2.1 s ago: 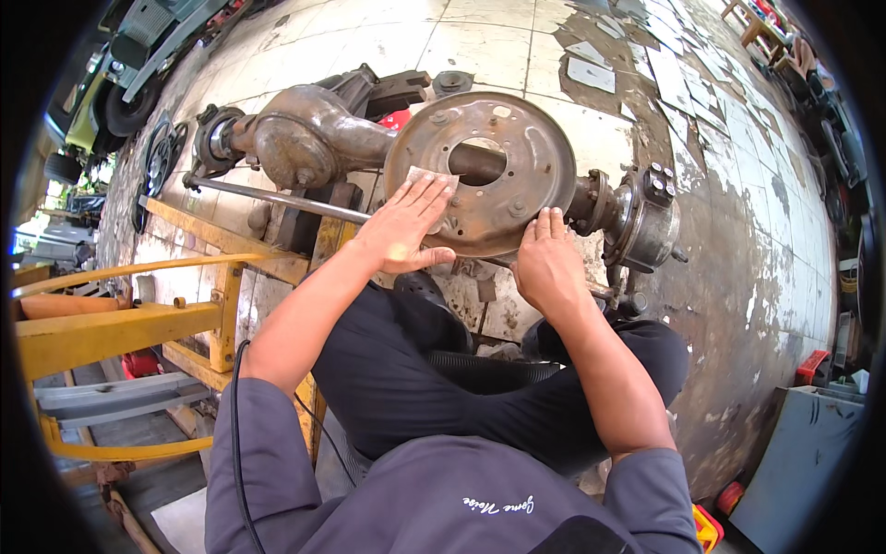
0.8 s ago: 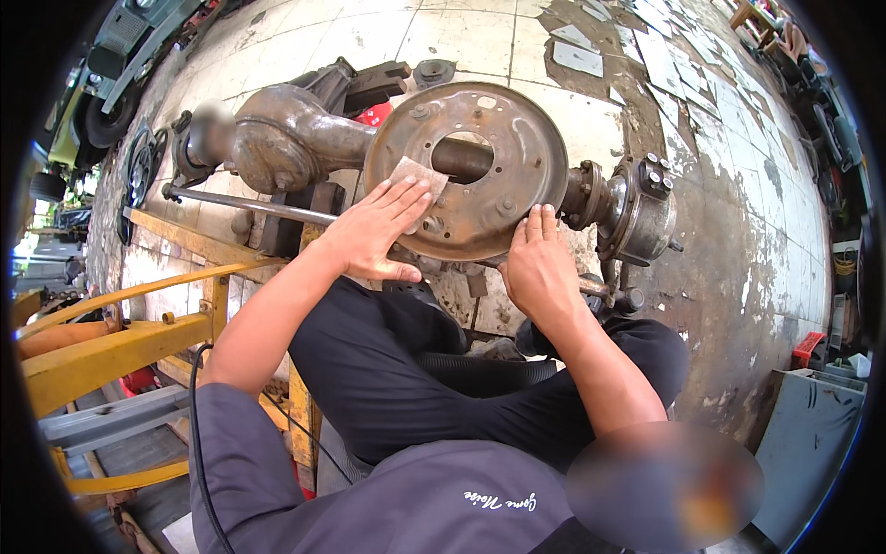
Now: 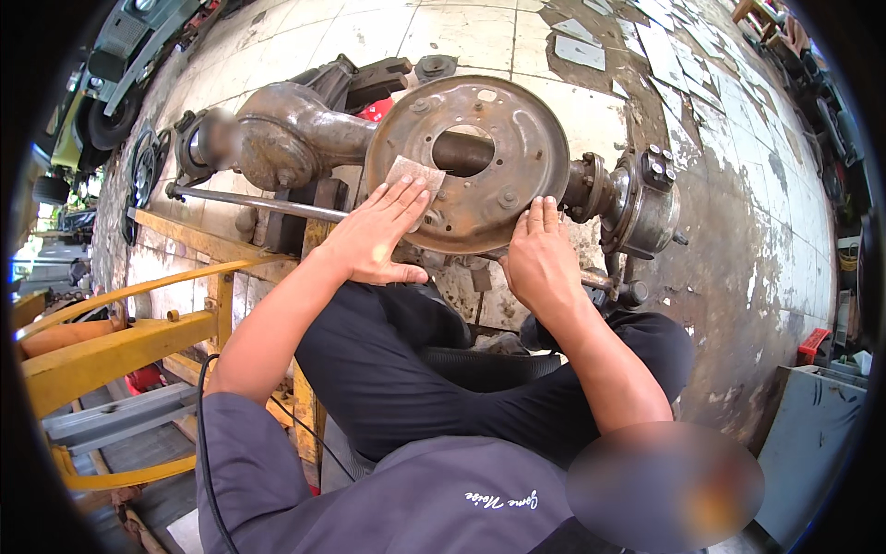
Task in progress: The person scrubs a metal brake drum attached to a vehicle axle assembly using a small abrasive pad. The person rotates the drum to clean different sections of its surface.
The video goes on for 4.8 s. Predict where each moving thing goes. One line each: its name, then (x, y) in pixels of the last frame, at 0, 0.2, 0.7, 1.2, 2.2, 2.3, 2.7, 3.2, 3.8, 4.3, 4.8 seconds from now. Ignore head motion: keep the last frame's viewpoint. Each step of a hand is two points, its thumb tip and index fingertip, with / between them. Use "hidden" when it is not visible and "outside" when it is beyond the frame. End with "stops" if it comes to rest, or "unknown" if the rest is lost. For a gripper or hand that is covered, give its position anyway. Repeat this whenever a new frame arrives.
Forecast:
small abrasive pad: (414, 179) (428, 158) (418, 166) (406, 184) (415, 166) (414, 169) (413, 178) (412, 178) hidden hidden (412, 167)
left hand: (425, 278)/(423, 191) (449, 252)/(438, 166) (455, 255)/(430, 171) (450, 269)/(418, 188) (443, 259)/(424, 173) unknown

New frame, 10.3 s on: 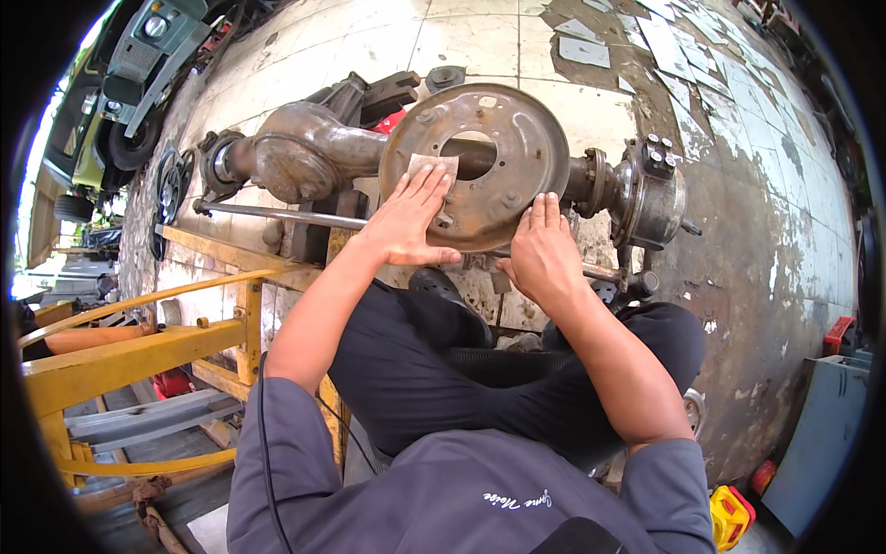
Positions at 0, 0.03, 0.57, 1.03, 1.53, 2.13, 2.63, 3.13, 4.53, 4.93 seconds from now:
small abrasive pad: (432, 173) (433, 176) (427, 176) (430, 171) (427, 165) (421, 174) (415, 188) (424, 172) stops

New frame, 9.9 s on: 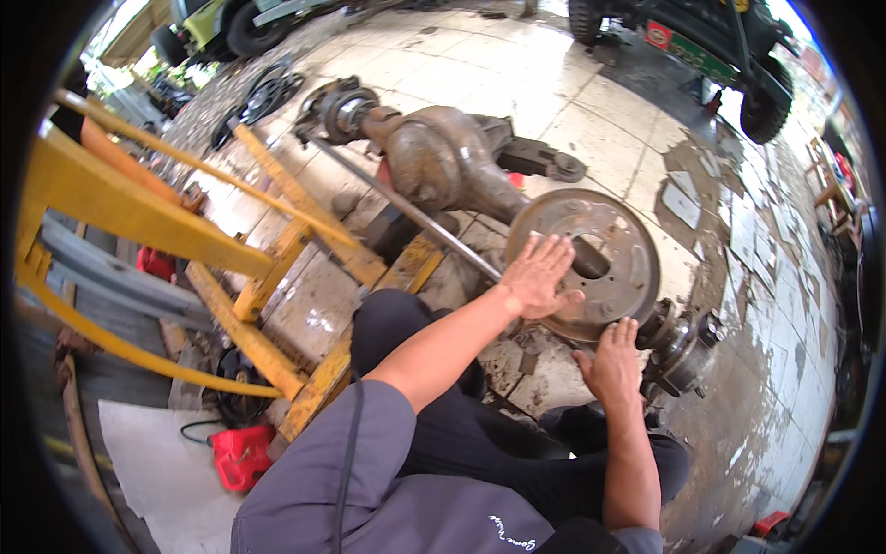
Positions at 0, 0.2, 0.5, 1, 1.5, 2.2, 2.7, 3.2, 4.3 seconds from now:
small abrasive pad: (550, 248) (545, 252) (543, 243) (544, 254) (530, 253) (538, 249) (542, 258) (544, 255) hidden
left hand: (582, 297)/(568, 244) (577, 306)/(565, 249) (573, 301)/(563, 240) (566, 319)/(562, 252) (554, 317)/(551, 246) (554, 304)/(542, 236) (554, 328)/(551, 259) (566, 323)/(555, 254) unknown
right hand: (578, 354)/(617, 324) (574, 354)/(615, 324) (568, 349)/(611, 321) (570, 351)/(615, 321) (563, 351)/(610, 321) (556, 349)/(603, 320) (561, 351)/(609, 319) (565, 351)/(610, 320) unknown

